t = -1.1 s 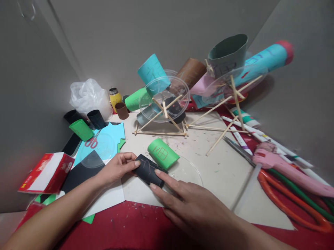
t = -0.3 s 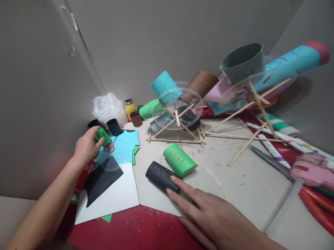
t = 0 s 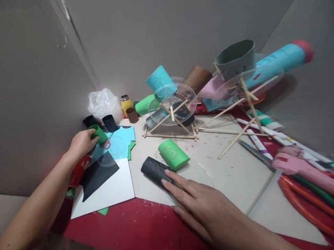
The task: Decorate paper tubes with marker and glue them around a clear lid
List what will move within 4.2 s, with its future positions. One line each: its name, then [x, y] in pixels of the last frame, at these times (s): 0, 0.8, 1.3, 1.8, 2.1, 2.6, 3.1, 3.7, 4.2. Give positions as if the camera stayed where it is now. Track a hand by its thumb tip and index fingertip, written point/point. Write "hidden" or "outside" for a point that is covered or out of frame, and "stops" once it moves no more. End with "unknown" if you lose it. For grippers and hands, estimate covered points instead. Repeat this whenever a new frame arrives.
black paper tube with red writing: [157, 172] [157, 172] [157, 172] [159, 188] [160, 183] [164, 183] [164, 184] [161, 182] [161, 182]
wide green paper tube with red writing: [98, 134] [183, 227] [188, 214] [188, 211] stops
black paper tube with red writing: [110, 124] [110, 124] [110, 124] [110, 124] [110, 124] [110, 124] [110, 124] [111, 125] [128, 122]
left hand: [98, 137]/[97, 136] outside/[173, 237] [176, 229]/[177, 230] [154, 198]/[161, 180] [157, 194]/[164, 172] [161, 194]/[170, 171] [160, 198]/[164, 169] [110, 125]/[111, 118] [126, 118]/[125, 114]
right hand: [182, 200]/[163, 185] [188, 188]/[168, 175] [182, 190]/[168, 175] [195, 189]/[179, 173] [210, 211]/[196, 186] [196, 203]/[185, 183] [198, 202]/[187, 184] [209, 203]/[199, 181] [242, 190]/[231, 172]

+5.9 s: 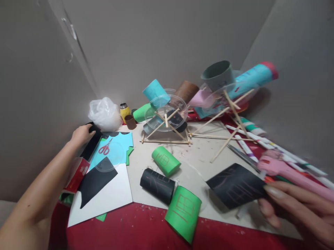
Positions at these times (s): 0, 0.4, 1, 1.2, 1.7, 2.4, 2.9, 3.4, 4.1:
black paper tube with red writing: hidden [243, 186] [254, 185] [254, 186] [254, 185] [250, 185] [249, 187] [246, 188] [234, 198]
short black paper tube with faint writing: [94, 130] [99, 126] [198, 163] [204, 168] [200, 166] [194, 165] stops
left hand: [96, 132]/[95, 130] [100, 129]/[98, 131] [189, 162]/[191, 162] [207, 154]/[206, 159] [211, 153]/[205, 159] [206, 152]/[200, 157] [189, 141]/[189, 143] [165, 150]/[166, 148] [180, 163]/[183, 151]

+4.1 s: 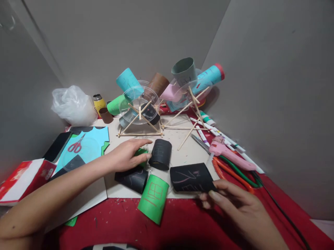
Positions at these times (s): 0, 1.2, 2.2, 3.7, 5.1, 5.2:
green paper tube with red writing: [141, 156] [133, 153] [132, 155] [133, 160] stops
black paper tube with red writing: [192, 178] [181, 175] [179, 173] [174, 180] [177, 179] [177, 179]
left hand: [151, 155]/[154, 143] [170, 141]/[158, 142] [133, 151]/[134, 140] [134, 155]/[138, 151] [125, 196]/[133, 159] [128, 206]/[137, 167]
right hand: [205, 190]/[204, 192] [188, 189]/[185, 196] [201, 182]/[205, 182] [172, 182]/[167, 171] [174, 180]/[167, 168] [174, 180]/[168, 168]

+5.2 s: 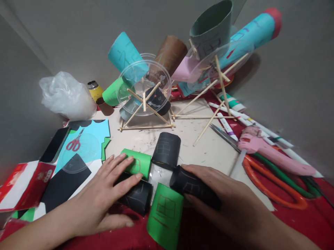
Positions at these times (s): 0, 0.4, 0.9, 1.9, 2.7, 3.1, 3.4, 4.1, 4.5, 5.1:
short black paper tube with faint writing: [166, 151] [166, 151] [166, 151] [173, 150] [171, 148] [171, 148] [171, 148] [171, 149] stops
left hand: [131, 221]/[141, 176] [138, 205]/[149, 172] [138, 209]/[147, 172] [165, 164]/[181, 135] [142, 154]/[144, 126] [131, 196]/[126, 156] [137, 192]/[130, 154] [140, 211]/[143, 170] [141, 209]/[144, 168] [141, 217]/[144, 172]
right hand: [190, 188]/[180, 172] [191, 188]/[181, 172] [190, 187]/[181, 172] [193, 184]/[185, 172] [191, 182]/[184, 168] [191, 184]/[186, 161] [197, 181]/[191, 155] [185, 146]/[177, 133] [181, 148]/[173, 134] [187, 149]/[181, 129]

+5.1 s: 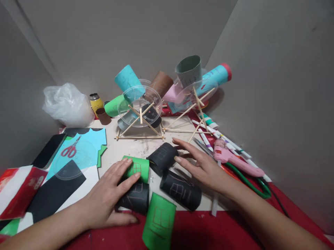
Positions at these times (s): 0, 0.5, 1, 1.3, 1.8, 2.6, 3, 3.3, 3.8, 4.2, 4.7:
green paper tube with red writing: [136, 169] [134, 171] [134, 171] [134, 171] [134, 171] [135, 171] [135, 165] [131, 158] [135, 164] [133, 165] [133, 167]
wide green paper tube with red writing: [160, 222] [160, 222] [159, 220] [158, 219] [158, 215] [160, 224] stops
left hand: [136, 219]/[140, 175] outside/[152, 241] outside/[176, 246] [156, 243]/[172, 232] [150, 233]/[169, 221] [121, 174]/[114, 150] [127, 159]/[124, 144] [123, 152]/[121, 140] [131, 158]/[128, 147] [120, 158]/[117, 148] [126, 163]/[123, 150]
right hand: [176, 157]/[171, 140] [194, 164]/[186, 151] [182, 190]/[178, 174] [180, 194]/[175, 179] [177, 192]/[170, 177] [176, 192]/[168, 176] stops

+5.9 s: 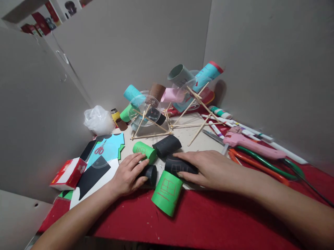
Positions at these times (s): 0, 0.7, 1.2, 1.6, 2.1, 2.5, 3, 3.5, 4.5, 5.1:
green paper tube with red writing: [145, 152] [145, 152] [145, 152] [145, 152] [145, 152] [145, 152] [148, 146] [148, 145] [146, 147] [146, 149]
short black paper tube with faint writing: [167, 147] [167, 147] [167, 147] [167, 147] [167, 147] [166, 146] [170, 130] [165, 139] [163, 142] [163, 143]
left hand: [145, 177]/[151, 161] [138, 164]/[142, 151] [124, 146]/[128, 143] [126, 146]/[130, 144] [129, 146]/[132, 144] [134, 135]/[137, 139] [140, 137]/[143, 141] [142, 138]/[145, 144] [141, 139]/[143, 146] [141, 139]/[142, 149]
right hand: [180, 170]/[171, 157] [181, 172]/[172, 158] [178, 158]/[176, 149] [184, 141]/[184, 142] [180, 141]/[179, 132] [174, 140]/[178, 142] [181, 124]/[189, 128] [174, 132]/[181, 138] [173, 138]/[173, 138] [174, 139]/[173, 138]

